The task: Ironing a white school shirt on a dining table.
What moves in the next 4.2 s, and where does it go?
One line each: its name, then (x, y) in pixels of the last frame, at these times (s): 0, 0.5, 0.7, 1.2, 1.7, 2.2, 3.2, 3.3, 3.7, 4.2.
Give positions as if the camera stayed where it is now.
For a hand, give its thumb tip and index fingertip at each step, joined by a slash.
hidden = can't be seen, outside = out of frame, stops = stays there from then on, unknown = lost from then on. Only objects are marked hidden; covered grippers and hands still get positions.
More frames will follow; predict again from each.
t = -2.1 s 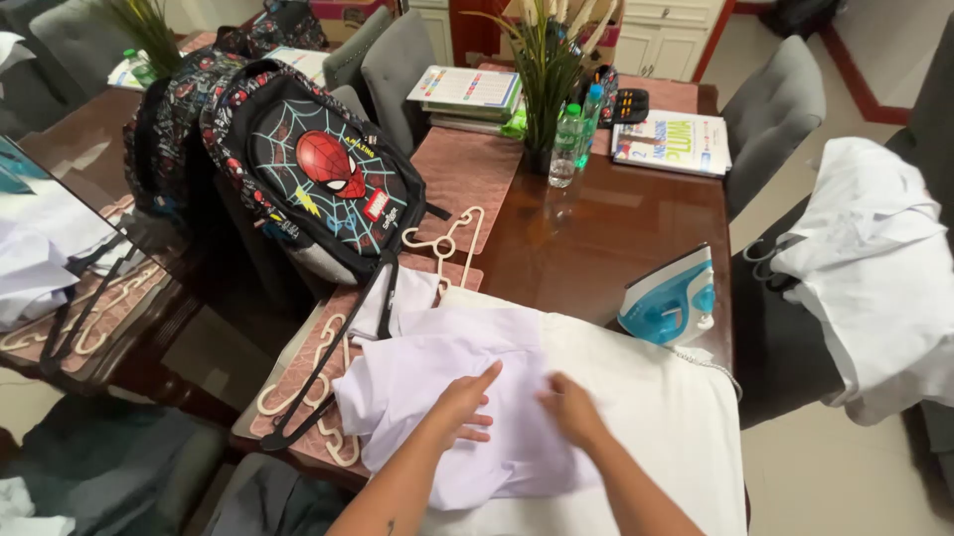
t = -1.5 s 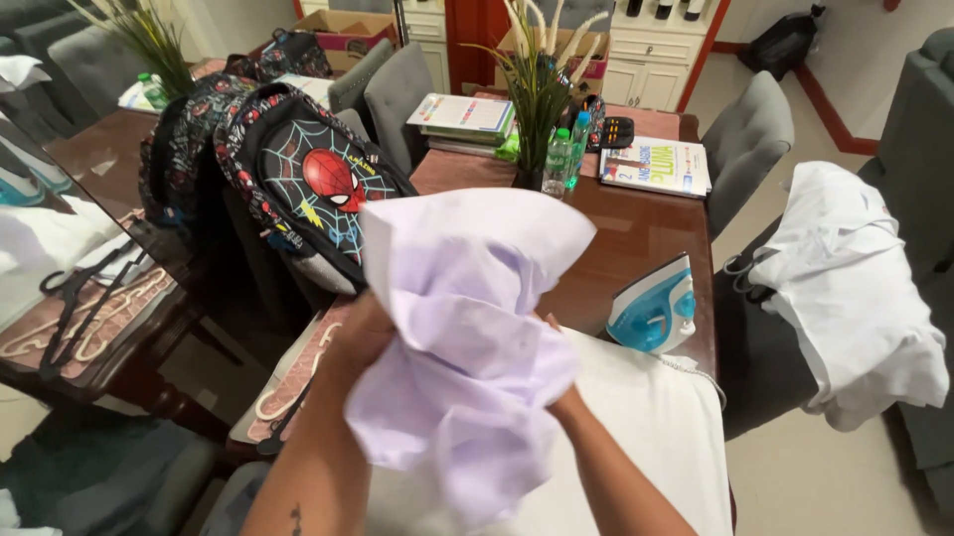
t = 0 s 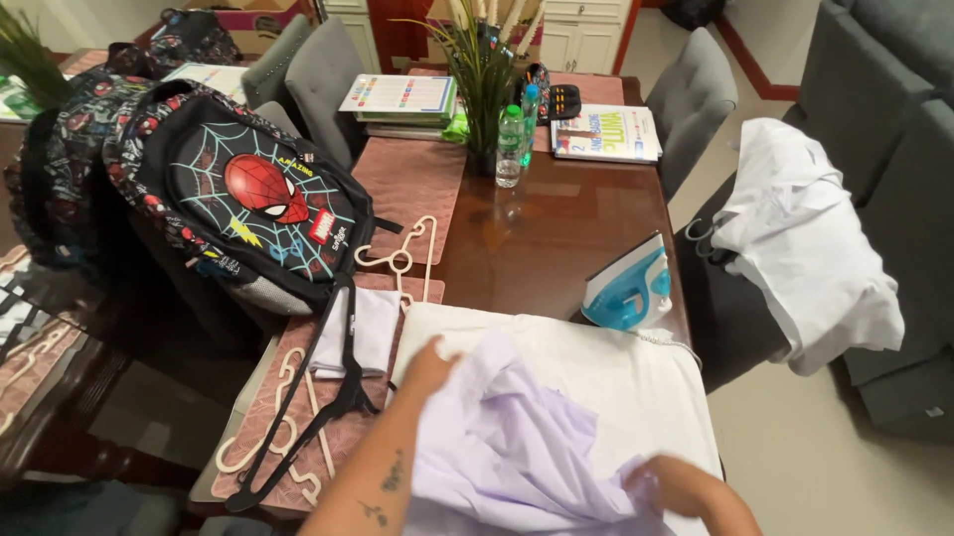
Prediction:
white school shirt with round badge: (514, 444) (515, 443) (523, 417) (488, 429) (483, 439) (438, 149) (464, 362) (471, 367) (480, 389) (490, 404)
left hand: (462, 355)/(440, 334) (453, 407)/(444, 400) (416, 364)/(415, 361) (382, 458)/(359, 439) (409, 454)/(433, 460) (319, 205)/(351, 195) (377, 456)/(372, 433) (371, 457)/(364, 433) (388, 512)/(382, 495) (399, 535)/(350, 492)
right hand: (654, 499)/(628, 491) (559, 392)/(574, 380) (597, 354)/(602, 343) (626, 522)/(631, 480) (598, 467)/(592, 474) (582, 217)/(575, 222) (632, 418)/(651, 404) (649, 418)/(648, 411) (660, 472)/(654, 440) (669, 490)/(676, 460)

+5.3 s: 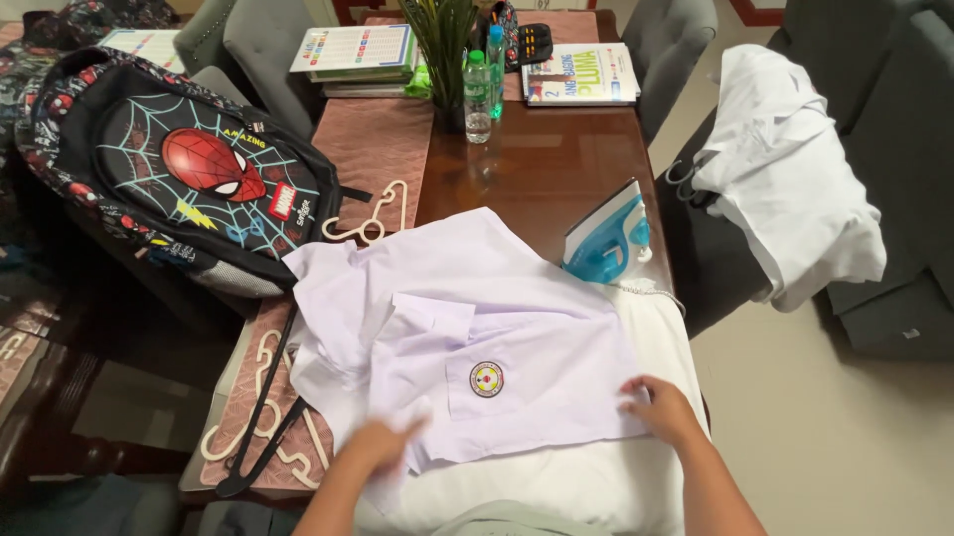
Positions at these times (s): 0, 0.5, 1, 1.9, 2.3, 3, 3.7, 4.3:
blue and white iron: (610, 240) (610, 240) (610, 240) (610, 240) (624, 219) (642, 450) (559, 500) (580, 518)
left hand: (414, 403)/(385, 423) (398, 417)/(389, 417) (370, 451)/(362, 461) (381, 431)/(352, 422) unknown
right hand: (623, 403)/(626, 389) (636, 425)/(633, 401) (644, 453)/(644, 411) (638, 325)/(660, 307) (617, 256)/(630, 244) (636, 382)/(627, 388) (548, 434)/(568, 448) (551, 430)/(561, 451)

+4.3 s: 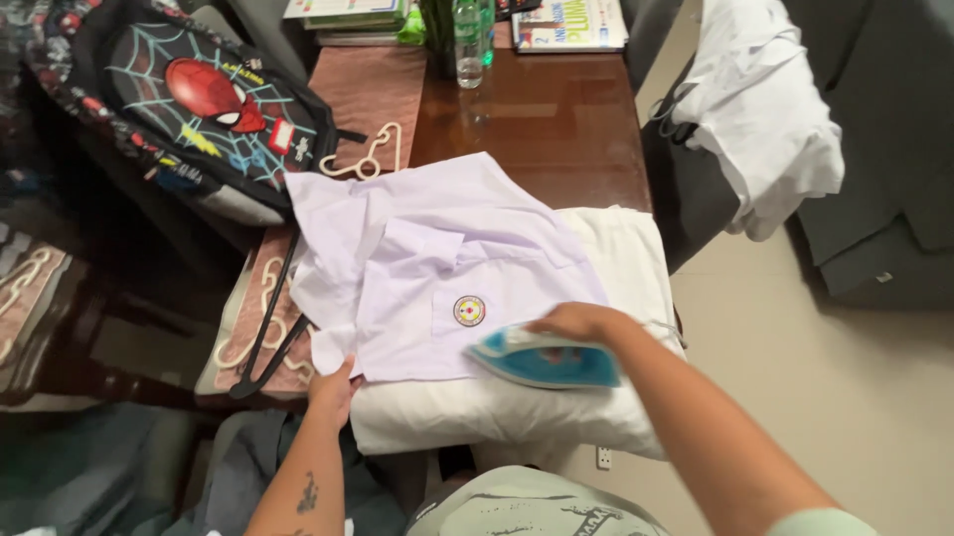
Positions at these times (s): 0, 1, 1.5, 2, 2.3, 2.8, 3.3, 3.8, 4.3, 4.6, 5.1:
blue and white iron: (549, 359) (638, 353) (583, 350) (426, 368) (494, 359) (432, 357) (485, 349) (491, 349) (572, 338) (458, 318) (545, 309)
left hand: (353, 357)/(346, 352) (354, 362)/(353, 361) (352, 361)/(348, 360) (337, 358)/(341, 366) (335, 360)/(341, 362) (366, 326)/(336, 315) (363, 332)/(358, 342) (363, 335)/(351, 343) (370, 323)/(358, 332) (356, 333)/(343, 334) (374, 305)/(360, 315)
right hand: (531, 329)/(541, 350) (627, 324)/(650, 349) (567, 324)/(590, 348) (409, 344)/(445, 362) (483, 333)/(513, 355) (424, 333)/(456, 348) (477, 322)/(506, 345) (484, 324)/(509, 345) (563, 306)/(582, 333) (442, 290)/(474, 314) (533, 278)/(548, 304)

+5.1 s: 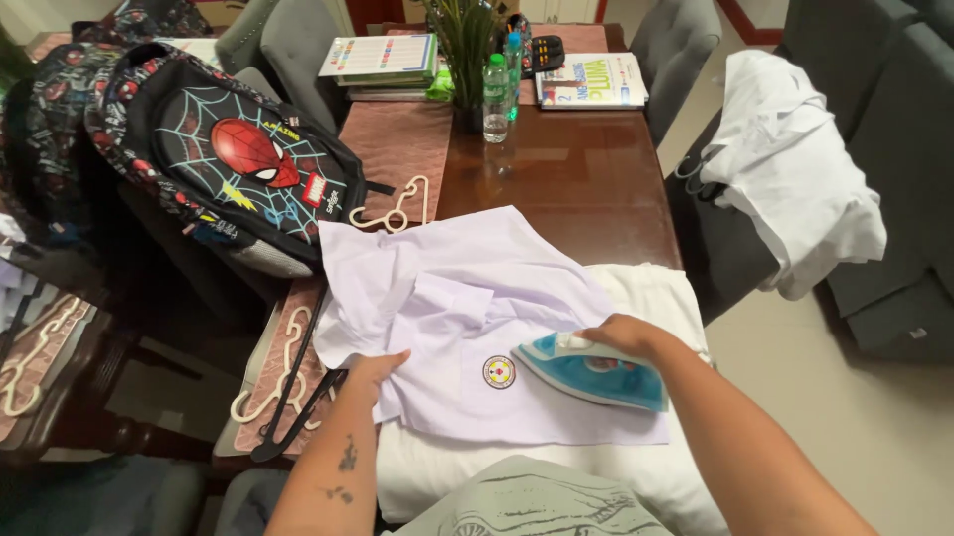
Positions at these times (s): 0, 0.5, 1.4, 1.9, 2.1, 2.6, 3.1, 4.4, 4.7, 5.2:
white school shirt with round badge: (474, 325) (481, 306) (473, 310) (473, 326) (472, 324) (474, 319) (482, 322) (483, 320) (474, 327) (471, 329)
blue and white iron: (593, 371) (505, 353) (489, 355) (577, 344) (536, 360) (499, 377) (509, 406) (545, 424) (614, 411) (572, 388)
left hand: (407, 350)/(392, 358) (405, 359)/(388, 367) (390, 371)/(375, 373) (390, 377)/(377, 380) (385, 395)/(376, 393) (366, 391)/(370, 388) (367, 395)/(365, 396) (367, 400)/(369, 399) (393, 388)/(385, 395) (389, 397)/(376, 405)
right hand: (576, 334)/(590, 360) (488, 320)/(515, 343) (471, 331)/(500, 347) (557, 313)/(577, 337) (514, 331)/(534, 352) (473, 356)/(504, 370) (485, 376)/(516, 401) (522, 396)/(558, 422) (596, 376)/(619, 406) (555, 354)/(580, 384)

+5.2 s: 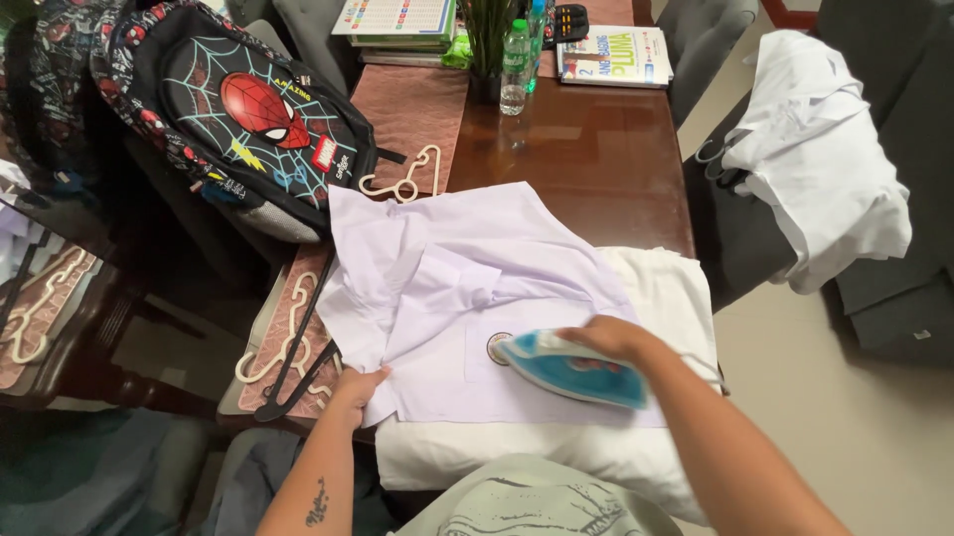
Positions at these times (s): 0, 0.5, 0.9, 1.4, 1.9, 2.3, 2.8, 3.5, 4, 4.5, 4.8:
white school shirt with round badge: (474, 305) (469, 304) (471, 300) (477, 296) (474, 293) (477, 289) (496, 304) (491, 310) stops
blue and white iron: (575, 368) (558, 350) (539, 335) (639, 386) (669, 388) (677, 381) (670, 358) (652, 322) (588, 317) (671, 334) (590, 328)
left hand: (389, 368)/(375, 375) (386, 372)/(377, 376) (386, 375)/(379, 374) (408, 304)/(375, 294) (619, 286)/(633, 286) (643, 275)/(643, 278) (518, 260)/(492, 241) (418, 284)/(407, 281) (418, 282)/(412, 281) (413, 280)/(409, 280) (415, 287)/(401, 277)
right hand: (560, 334)/(583, 365) (541, 312)/(561, 341) (525, 298)/(549, 329) (631, 342)/(652, 384) (669, 353)/(678, 384) (671, 350)/(691, 391) (662, 326)/(673, 350) (637, 289)/(661, 317) (577, 286)/(605, 312) (659, 297)/(679, 327) (580, 295)/(600, 323)

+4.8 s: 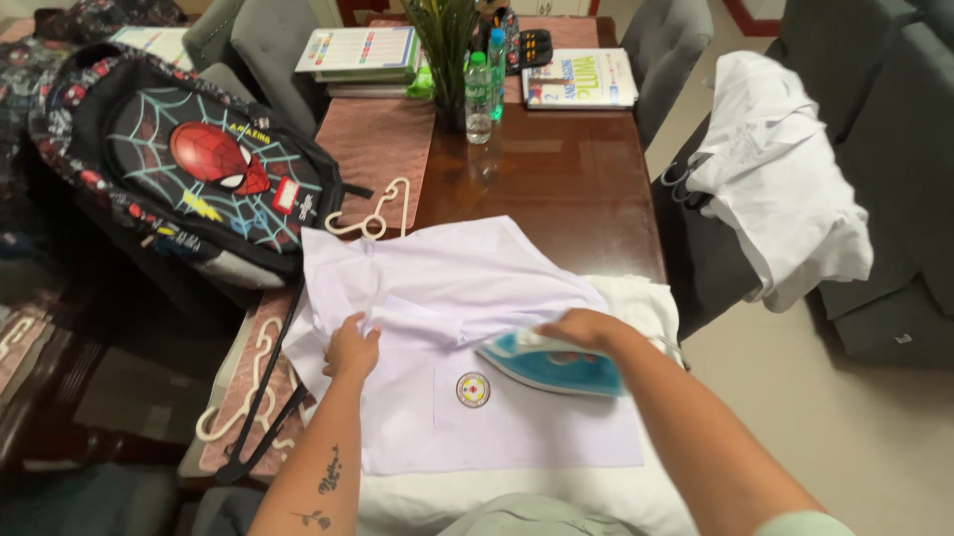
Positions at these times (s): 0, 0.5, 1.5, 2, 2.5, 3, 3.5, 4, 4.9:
white school shirt with round badge: (455, 345) (452, 342) (447, 346) (450, 349) (447, 347) (455, 350) (461, 342) (449, 348) (489, 379)
blue and white iron: (555, 363) (625, 395) (625, 433) (544, 349) (622, 359) (636, 359) (619, 218) (598, 236) (598, 236)
left hand: (377, 327)/(362, 317) (352, 377)/(328, 359) (363, 386)/(341, 372) (353, 389)/(329, 377) (368, 367)/(350, 356) (404, 327)/(374, 320) (446, 435)/(433, 412) (394, 431)/(389, 428) (309, 379)/(321, 367)
right hand: (540, 330)/(564, 358) (614, 352)/(634, 387) (613, 387)/(629, 406) (531, 314)/(559, 338) (608, 324)/(629, 351) (651, 358)/(649, 327) (614, 252)/(626, 234) (605, 285)/(622, 266) (683, 440)/(656, 423)

